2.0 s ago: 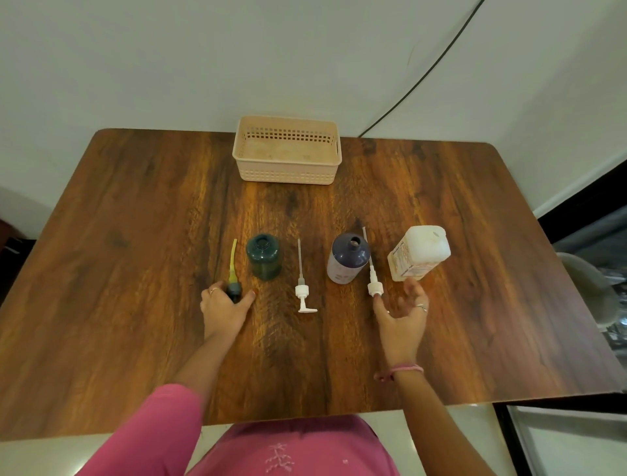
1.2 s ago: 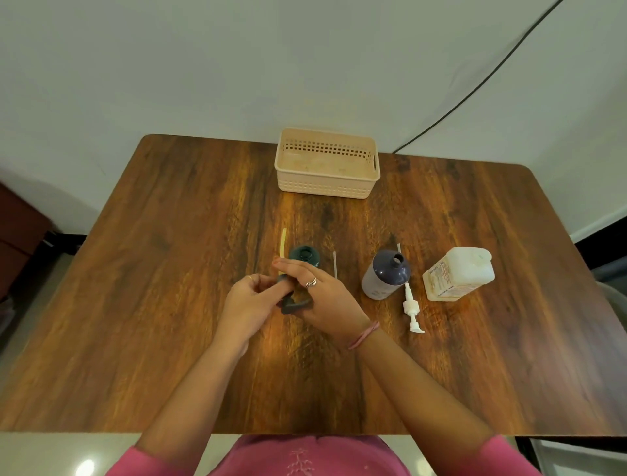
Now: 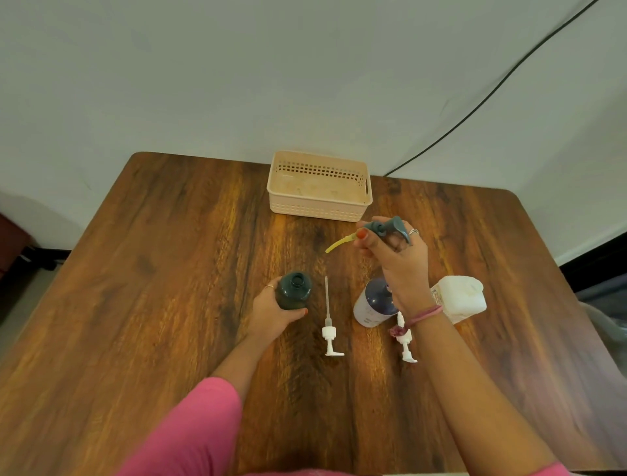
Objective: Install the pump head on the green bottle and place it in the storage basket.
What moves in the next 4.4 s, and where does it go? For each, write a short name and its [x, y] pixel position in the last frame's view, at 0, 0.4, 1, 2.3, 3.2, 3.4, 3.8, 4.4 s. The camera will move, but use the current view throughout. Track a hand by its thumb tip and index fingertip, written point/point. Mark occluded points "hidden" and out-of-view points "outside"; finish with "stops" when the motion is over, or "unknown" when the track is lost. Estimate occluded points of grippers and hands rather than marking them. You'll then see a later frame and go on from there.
green bottle: [293, 292] [305, 251] [371, 169] [433, 114] [413, 112] [411, 113] [412, 118] [414, 124]
dark green pump head with yellow tube: [367, 231] [398, 170] outside [491, 37] [469, 29] [463, 33] [457, 44] [456, 54]
left hand: [307, 310]/[286, 280] [324, 274]/[296, 242] [395, 200]/[349, 153] [463, 149]/[399, 89] [444, 142]/[385, 87] [442, 147]/[384, 91] [441, 152]/[385, 97] [445, 157]/[386, 106]
right hand: [366, 232]/[369, 220] [395, 160]/[397, 152] outside outside/[492, 6] [463, 39]/[446, 6] [445, 47]/[442, 21] [437, 65]/[427, 41] [440, 74]/[425, 43]

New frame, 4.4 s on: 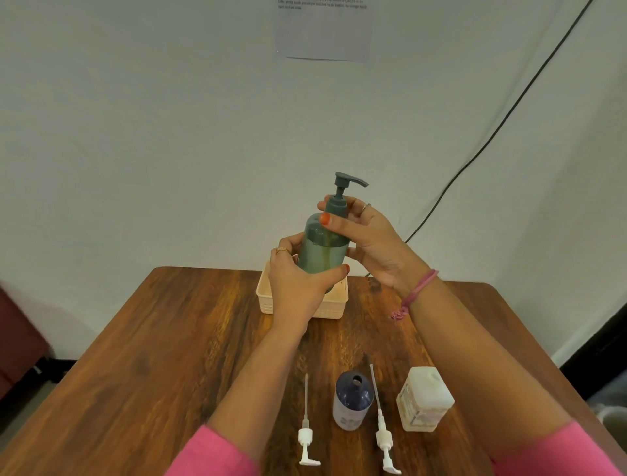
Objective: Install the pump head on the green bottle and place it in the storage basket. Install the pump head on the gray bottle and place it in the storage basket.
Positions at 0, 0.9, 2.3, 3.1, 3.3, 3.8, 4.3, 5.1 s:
green bottle: [323, 245] [323, 267] [289, 251] [284, 267] [285, 273] [282, 282] stops
dark green pump head with yellow tube: [336, 207] [331, 218] [294, 219] [288, 245] [290, 257] [285, 266] stops
left hand: [350, 265]/[307, 235] [343, 293]/[320, 257] [311, 272]/[274, 248] [256, 300]/[244, 286] [247, 310]/[244, 300] [249, 321]/[249, 310] [254, 326]/[253, 315] [274, 384]/[273, 369]
right hand: [323, 219]/[323, 200] [329, 227]/[319, 210] [275, 262]/[303, 228] [272, 268]/[291, 254] [274, 276]/[291, 265] [274, 286]/[286, 276] [283, 284]/[295, 272] [314, 433]/[294, 425]

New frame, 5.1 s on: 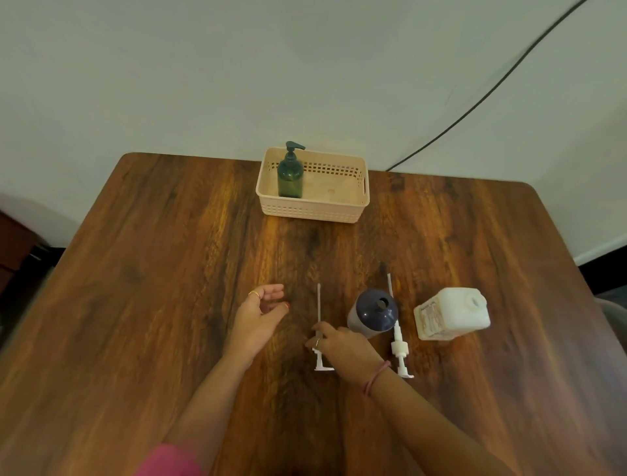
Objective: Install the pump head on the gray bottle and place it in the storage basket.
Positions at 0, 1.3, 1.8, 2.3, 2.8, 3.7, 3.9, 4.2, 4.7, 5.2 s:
gray-blue bottle: [372, 313] [370, 310] [382, 283] [407, 259] [394, 243] [374, 244] [374, 249] [374, 241] [372, 244] [370, 246]
short white pump head: [319, 339] [448, 249] [499, 206] [460, 211] [437, 199] [416, 203] [419, 206] [412, 197] [406, 198] [404, 203]
left hand: [286, 303]/[283, 286] [399, 332]/[365, 289] [423, 305]/[375, 256] [459, 274]/[412, 216] [447, 263]/[393, 195] [425, 264]/[368, 197] [422, 265]/[379, 204] [423, 260]/[369, 194] [416, 259]/[366, 194] [420, 265]/[364, 197]
right hand: [330, 346]/[308, 337] [457, 254]/[441, 235] [511, 215]/[485, 175] [461, 222]/[437, 189] [436, 221]/[413, 180] [398, 220]/[394, 169] [378, 224]/[395, 180] [383, 222]/[391, 189] [376, 230]/[378, 175] [395, 227]/[379, 180]

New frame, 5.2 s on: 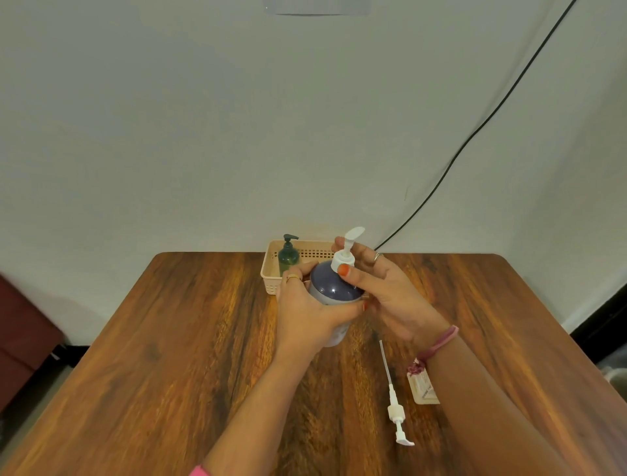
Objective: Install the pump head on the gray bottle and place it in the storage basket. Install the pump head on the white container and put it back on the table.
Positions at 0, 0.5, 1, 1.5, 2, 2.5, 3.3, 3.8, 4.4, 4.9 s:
gray-blue bottle: [334, 294] [335, 300] [336, 281] [340, 244] [329, 254] stops
short white pump head: [343, 259] [340, 264] [341, 255] [344, 220] [331, 237] [331, 243] stops
long white pump head: [395, 408] [395, 408] [395, 408] [395, 408] [395, 408] [395, 408] [395, 408] [395, 409] [414, 395] [491, 294]
white rectangular container: [422, 387] [422, 387] [422, 387] [422, 387] [422, 387] [422, 387] [422, 387] [422, 387] [422, 387] [437, 370]
left hand: [366, 303]/[326, 261] [365, 304]/[327, 270] [355, 292]/[322, 251] [321, 280]/[306, 264] [303, 291]/[299, 281] [307, 300]/[305, 291] [323, 346]/[323, 334] [342, 374]/[341, 360] [363, 384]/[358, 364] [459, 396]/[416, 343]
right hand: [340, 275]/[333, 249] [328, 277]/[334, 262] [321, 291]/[342, 250] [328, 239]/[347, 222] [318, 254]/[333, 240] [319, 265]/[334, 248] [375, 359]/[366, 343] [410, 431]/[387, 408] [415, 403]/[406, 388] [504, 294]/[489, 279]

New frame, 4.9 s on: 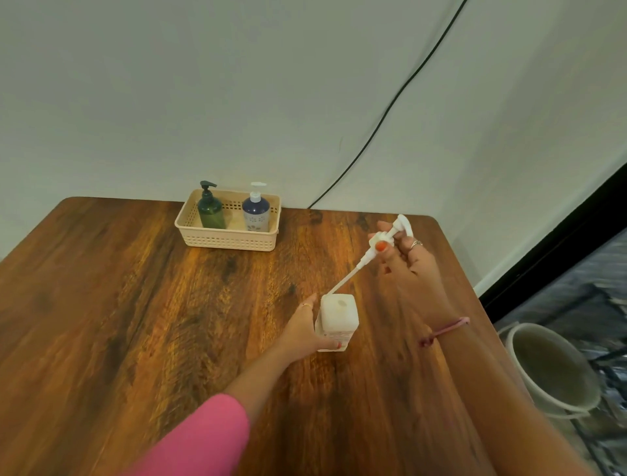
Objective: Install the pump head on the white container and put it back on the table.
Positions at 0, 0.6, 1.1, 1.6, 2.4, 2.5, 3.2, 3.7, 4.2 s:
long white pump head: [377, 245] [387, 216] [308, 209] [259, 185] [227, 174] [228, 177] [239, 180] [263, 180] [270, 181]
white rectangular container: [337, 321] [325, 305] [290, 264] [246, 244] [222, 238] [223, 240] [236, 246] [252, 243] [258, 245]
left hand: [345, 343]/[319, 295] [337, 313]/[316, 279] [301, 272]/[276, 227] [254, 245]/[222, 202] [221, 236]/[197, 192] [225, 237]/[197, 193] [241, 243]/[212, 200] [261, 241]/[228, 197] [267, 242]/[234, 198]
right hand: [382, 244]/[375, 229] [391, 211]/[383, 194] [306, 211]/[296, 195] [235, 191]/[252, 175] [199, 181]/[215, 160] [193, 182]/[222, 166] [213, 189]/[227, 167] [236, 185]/[246, 165] [239, 190]/[253, 173]

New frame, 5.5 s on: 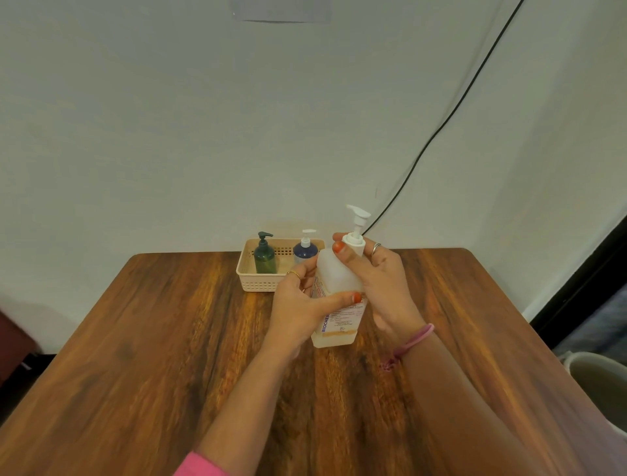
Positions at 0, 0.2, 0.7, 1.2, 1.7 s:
long white pump head: [354, 241] [354, 243] [356, 250] [367, 237] [368, 238]
white rectangular container: [339, 296] [342, 296] [344, 289] [359, 269] [364, 260]
left hand: [357, 298]/[326, 260] [357, 298]/[328, 258] [353, 299]/[330, 260] [345, 289]/[326, 262] [318, 281]/[309, 269]
right hand: [337, 245]/[334, 237] [334, 243]/[334, 239] [327, 286]/[357, 253] [348, 265]/[365, 249] [352, 256]/[368, 250]

